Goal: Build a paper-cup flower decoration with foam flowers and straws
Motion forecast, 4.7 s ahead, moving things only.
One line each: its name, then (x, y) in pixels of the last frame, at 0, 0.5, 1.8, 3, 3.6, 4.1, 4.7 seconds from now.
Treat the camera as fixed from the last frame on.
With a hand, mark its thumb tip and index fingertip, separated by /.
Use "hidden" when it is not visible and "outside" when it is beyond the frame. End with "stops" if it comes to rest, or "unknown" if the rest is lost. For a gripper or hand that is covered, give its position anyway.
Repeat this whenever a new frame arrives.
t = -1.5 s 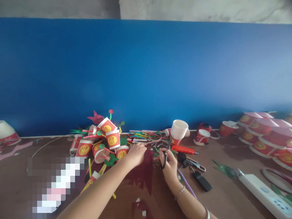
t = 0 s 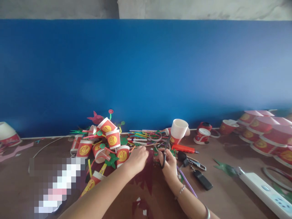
left hand: (145, 159)/(148, 158) (145, 159)/(146, 162) (150, 151)/(150, 150) (141, 156)/(143, 155) (150, 154)/(149, 151) (150, 157)/(147, 157) (150, 153)/(148, 150)

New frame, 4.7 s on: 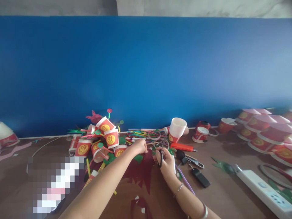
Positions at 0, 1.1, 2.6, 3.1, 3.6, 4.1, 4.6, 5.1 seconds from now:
black-handled scissors: (162, 155) (162, 156) (140, 190) (139, 185) stops
red paper cup with yellow straws: (92, 178) (92, 178) (107, 173) (130, 168) (131, 161) (133, 167) (129, 166) (127, 167)
left hand: (149, 152)/(147, 149) (141, 173)/(143, 172) (117, 175)/(107, 149) (138, 175)/(131, 155) (142, 168)/(134, 151) (144, 174)/(137, 155) (139, 167)/(131, 152) (137, 168)/(132, 155)
right hand: (156, 150)/(156, 151) (156, 151)/(157, 151) (142, 181)/(143, 183) (142, 155)/(136, 149) (135, 150)/(136, 155) (134, 156)/(138, 163) (138, 147)/(137, 143) (147, 159)/(143, 162)

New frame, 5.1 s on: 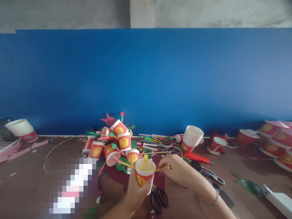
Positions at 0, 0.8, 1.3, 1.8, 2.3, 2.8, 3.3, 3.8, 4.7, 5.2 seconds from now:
red paper cup with yellow straws: (145, 175) (150, 184) (145, 190) stops
thin white tape roll: (176, 152) (176, 152) (176, 152) (176, 152) hidden hidden hidden hidden (168, 138) (157, 136)
left hand: (152, 177)/(145, 162) (141, 169)/(145, 182) unknown
right hand: (163, 168)/(159, 171) (153, 170)/(157, 174) (153, 150)/(153, 150) (157, 116)/(157, 120) (162, 145)/(166, 153) (172, 160)/(169, 163) (180, 171)/(174, 162) (176, 158)/(173, 158) (169, 135)/(168, 141) (159, 143)/(156, 145)

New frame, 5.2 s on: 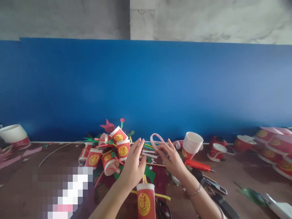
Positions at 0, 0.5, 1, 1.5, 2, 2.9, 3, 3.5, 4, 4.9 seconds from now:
thin white tape roll: (157, 142) (152, 147) (151, 148) (152, 151) (150, 150) (152, 153) (152, 153) (156, 157) (171, 158) (175, 159)
left hand: (143, 155)/(145, 140) (149, 158)/(152, 148) (145, 152)/(139, 137) (149, 154)/(145, 144) (144, 155)/(148, 143) (148, 156)/(151, 154) (148, 155)/(150, 156) (148, 157)/(150, 159) (142, 152)/(143, 155) (135, 149)/(134, 139)
right hand: (159, 150)/(156, 152) (153, 162)/(148, 164) (150, 162)/(149, 169) (161, 158)/(154, 159) (154, 153)/(153, 159) (154, 155)/(152, 160) (154, 156)/(153, 160) (154, 156)/(157, 163) (170, 158)/(168, 160) (144, 174)/(147, 165)

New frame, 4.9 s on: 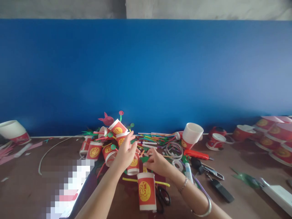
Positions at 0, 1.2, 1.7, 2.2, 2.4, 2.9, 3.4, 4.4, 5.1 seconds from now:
red paper cup with yellow straws: (147, 191) (150, 179) (152, 179) (155, 178) (158, 180) (159, 196) (157, 202) (155, 192) (147, 169)
left hand: (136, 142)/(134, 131) (154, 161)/(148, 158) (154, 161)/(148, 158) (154, 160)/(150, 158) (153, 161)/(150, 158) (154, 174)/(150, 169) (154, 174)/(153, 173) (152, 158)/(150, 162) (152, 152)/(148, 153)
right hand: (145, 164)/(148, 156) (149, 157)/(152, 159) (150, 156)/(152, 159) (151, 156)/(152, 156) (150, 158)/(153, 157) (150, 172)/(152, 163) (156, 173)/(154, 170) (155, 159)/(155, 158) (151, 150)/(153, 155)

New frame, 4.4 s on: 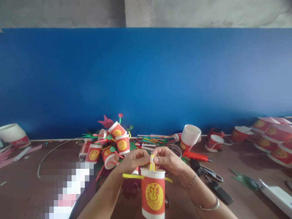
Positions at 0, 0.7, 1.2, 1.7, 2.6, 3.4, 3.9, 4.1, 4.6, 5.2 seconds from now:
red paper cup with yellow straws: (153, 193) (146, 171) (146, 168) (147, 172) (147, 175) (150, 177) (144, 180) (144, 181) (144, 180) (146, 177)
dark red foam flower cutout: hidden hidden hidden hidden hidden hidden (159, 163) (159, 163) (158, 162) (153, 149)
left hand: (150, 159)/(148, 163) (151, 154)/(147, 155) (150, 153)/(145, 156) (149, 157)/(147, 159) (147, 159)/(147, 161) (155, 158)/(149, 157) (152, 162)/(149, 160) (151, 163)/(149, 162) (149, 163)/(149, 161) (146, 162)/(149, 157)
right hand: (153, 160)/(153, 160) (150, 152)/(151, 156) (150, 153)/(149, 157) (153, 155)/(151, 160) (154, 158)/(154, 162) (154, 156)/(153, 161) (173, 172)/(171, 174) (172, 172)/(172, 176) (166, 164)/(160, 159) (157, 150)/(157, 152)

